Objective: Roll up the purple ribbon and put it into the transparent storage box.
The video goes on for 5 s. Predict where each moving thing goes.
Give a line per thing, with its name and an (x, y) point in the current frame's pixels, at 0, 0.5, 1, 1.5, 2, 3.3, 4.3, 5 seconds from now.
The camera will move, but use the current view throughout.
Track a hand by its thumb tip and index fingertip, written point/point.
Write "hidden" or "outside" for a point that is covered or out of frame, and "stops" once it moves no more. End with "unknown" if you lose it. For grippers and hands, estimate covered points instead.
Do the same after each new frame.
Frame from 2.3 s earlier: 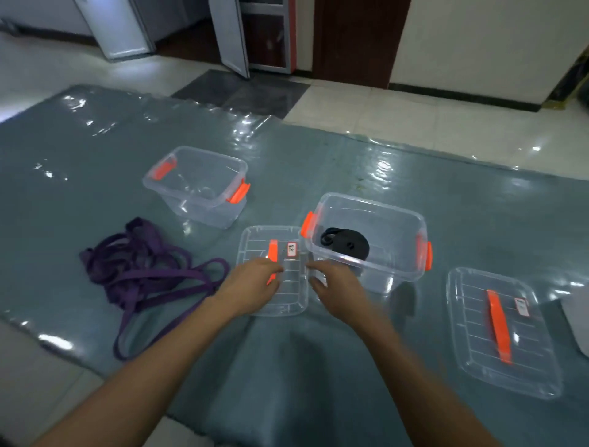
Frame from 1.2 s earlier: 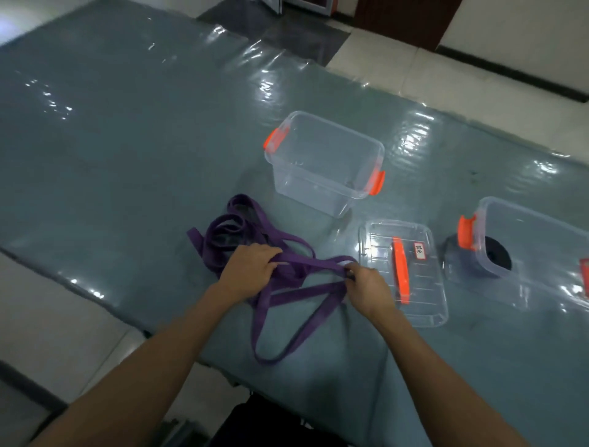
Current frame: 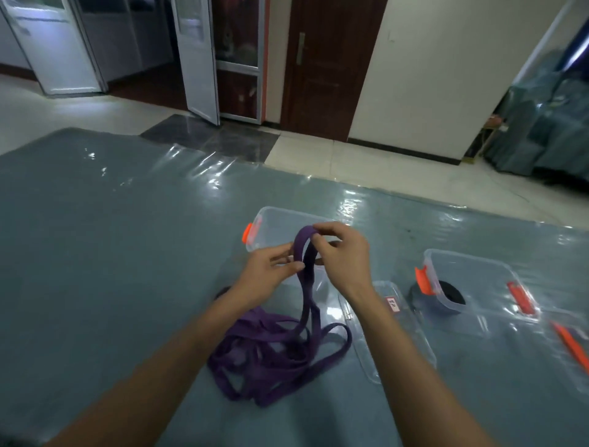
purple ribbon: (306, 300) (280, 275) (247, 279) (247, 282) (271, 260) (267, 248) (268, 245) (268, 256)
left hand: (302, 265)/(308, 242) (293, 258)/(299, 252) (279, 270)/(277, 276) (279, 276)/(281, 280) (287, 269)/(293, 260) (283, 261)/(284, 249) (282, 265)/(285, 251) (281, 265)/(287, 262)
right hand: (317, 236)/(312, 228) (302, 237)/(301, 231) (300, 269)/(293, 242) (301, 265)/(303, 263) (291, 255)/(291, 255) (289, 269)/(289, 256) (289, 265)/(293, 253) (294, 273)/(288, 257)

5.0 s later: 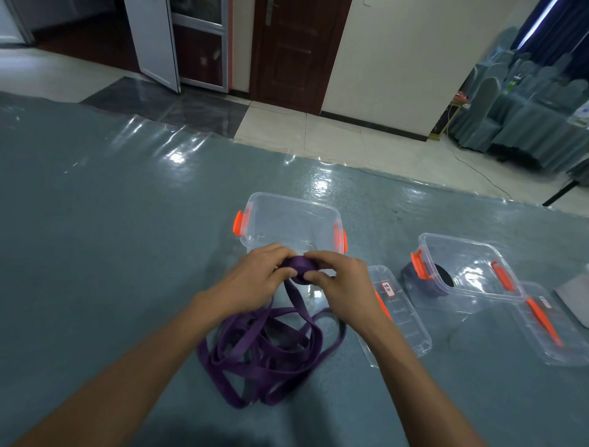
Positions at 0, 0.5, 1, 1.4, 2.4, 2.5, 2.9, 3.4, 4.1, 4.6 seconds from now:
purple ribbon: (300, 270) (299, 256) (302, 250) (299, 247) (292, 258) (291, 262) (306, 245) (293, 258) (301, 246) (299, 260)
left hand: (294, 267)/(299, 262) (296, 261)/(299, 244) (299, 251)/(300, 234) (292, 255)/(293, 238) (288, 260)/(291, 244) (287, 263)/(295, 248) (297, 244)/(297, 224) (283, 260)/(291, 241) (293, 250)/(292, 228) (294, 258)/(293, 236)
right hand: (308, 274)/(301, 258) (308, 261)/(308, 246) (310, 258)/(313, 233) (308, 256)/(312, 239) (304, 269)/(309, 248) (301, 270)/(302, 243) (316, 255)/(322, 234) (305, 263)/(306, 236) (313, 257)/(319, 240) (310, 265)/(314, 242)

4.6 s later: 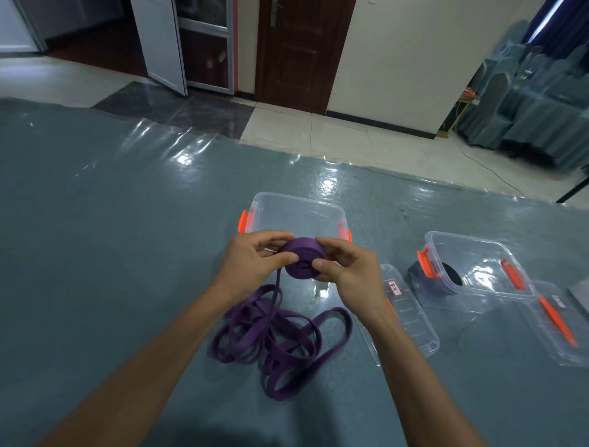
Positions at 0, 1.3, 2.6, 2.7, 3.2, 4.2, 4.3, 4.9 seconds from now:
purple ribbon: (302, 258) (300, 257) (306, 229) (306, 233) (320, 263) (409, 285) (411, 286) (375, 250)
left hand: (297, 257)/(296, 235) (293, 262)/(293, 241) (294, 237)/(298, 215) (294, 241)/(298, 222) (310, 265)/(311, 242) (397, 290)/(390, 264) (397, 295)/(393, 269) (354, 257)/(360, 234)
right hand: (313, 263)/(317, 240) (314, 262)/(314, 247) (321, 239)/(325, 216) (323, 241)/(328, 214) (334, 266)/(337, 241) (422, 292)/(437, 266) (425, 293)/(436, 266) (390, 264)/(399, 233)

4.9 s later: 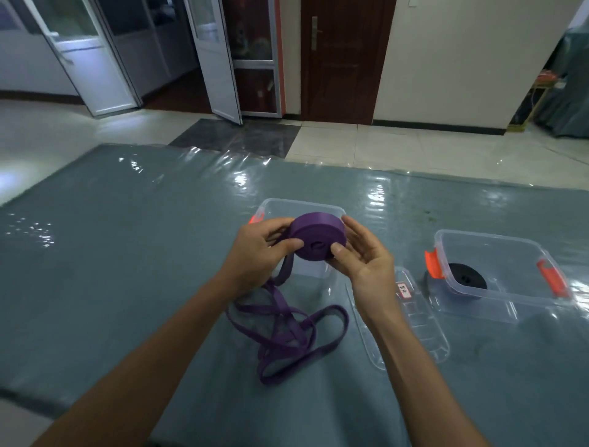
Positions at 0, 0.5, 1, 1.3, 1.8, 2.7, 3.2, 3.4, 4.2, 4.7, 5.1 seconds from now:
purple ribbon: (317, 236) (259, 137) (228, 149) (205, 152) (208, 164) (219, 234) (216, 222) (213, 235) (219, 241) (221, 227) (213, 244)
left hand: (297, 242)/(301, 221) (221, 143)/(220, 119) (197, 151)/(198, 134) (185, 156)/(186, 143) (182, 164)/(183, 154) (214, 233)/(222, 220) (201, 226)/(202, 210) (207, 238)/(201, 220) (214, 245)/(209, 225) (204, 233)/(206, 215) (208, 246)/(204, 227)
right hand: (332, 248)/(341, 221) (240, 293)/(255, 256) (256, 274)/(253, 274) (266, 284)/(259, 281) (271, 284)/(269, 281) (225, 236)/(219, 223) (230, 229)/(228, 215) (217, 236)/(217, 215) (226, 245)/(222, 213) (237, 230)/(235, 201) (219, 248)/(224, 216)

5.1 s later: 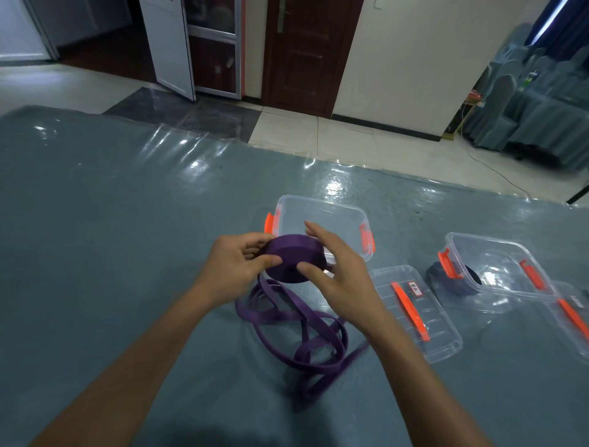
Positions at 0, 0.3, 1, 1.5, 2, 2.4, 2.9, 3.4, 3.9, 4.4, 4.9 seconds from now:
purple ribbon: (294, 258) (300, 258) (300, 257) (298, 257) (310, 239) (296, 256) (297, 254) (291, 253) (307, 245) (323, 222) (308, 235)
left hand: (283, 259)/(284, 238) (292, 261)/(295, 237) (291, 263)/(292, 236) (287, 265)/(289, 240) (289, 246)/(290, 224) (280, 259)/(282, 237) (281, 233)/(286, 225) (278, 236)/(282, 227) (301, 225)/(301, 219) (309, 215)/(312, 209) (298, 236)/(298, 238)
right hand: (300, 263)/(305, 225) (309, 263)/(305, 245) (302, 267)/(308, 246) (300, 265)/(306, 232) (325, 245)/(333, 214) (309, 261)/(323, 219) (309, 266)/(314, 224) (285, 278)/(304, 228) (301, 269)/(315, 234) (317, 241)/(329, 216) (307, 252)/(308, 232)

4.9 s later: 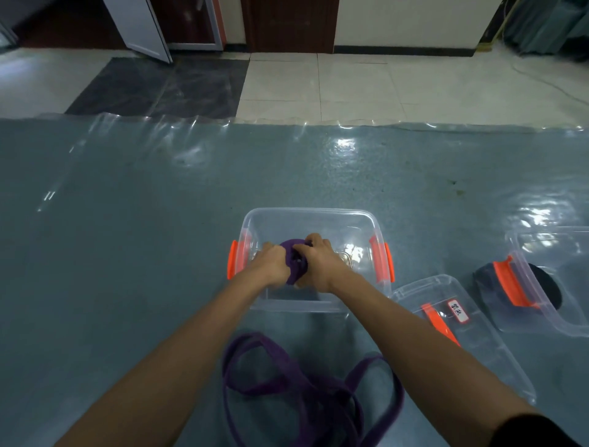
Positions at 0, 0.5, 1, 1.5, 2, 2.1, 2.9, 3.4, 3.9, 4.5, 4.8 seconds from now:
purple ribbon: (295, 259) (296, 270) (303, 270) (297, 270) stops
purple ribbon: (313, 392) (313, 392) (313, 392) (313, 392) (311, 393) (308, 388) (298, 398) (310, 394) (346, 429) (367, 444) (361, 437)
left hand: (281, 266)/(281, 266) (280, 278)/(280, 280) (292, 268)/(290, 273) (292, 366)/(303, 354) (237, 394)/(237, 356) (233, 387)/(222, 360) (232, 380)/(240, 359) (261, 402)/(263, 350) (410, 443)/(418, 403) (410, 395)/(446, 361) outside/(445, 425)
right hand: (296, 286)/(296, 252) (303, 284)/(300, 260) (307, 259)/(305, 250) (332, 379)/(325, 354) outside/(341, 406) (337, 445)/(337, 404) (272, 404)/(280, 363) (355, 392)/(359, 397) outside outside outside

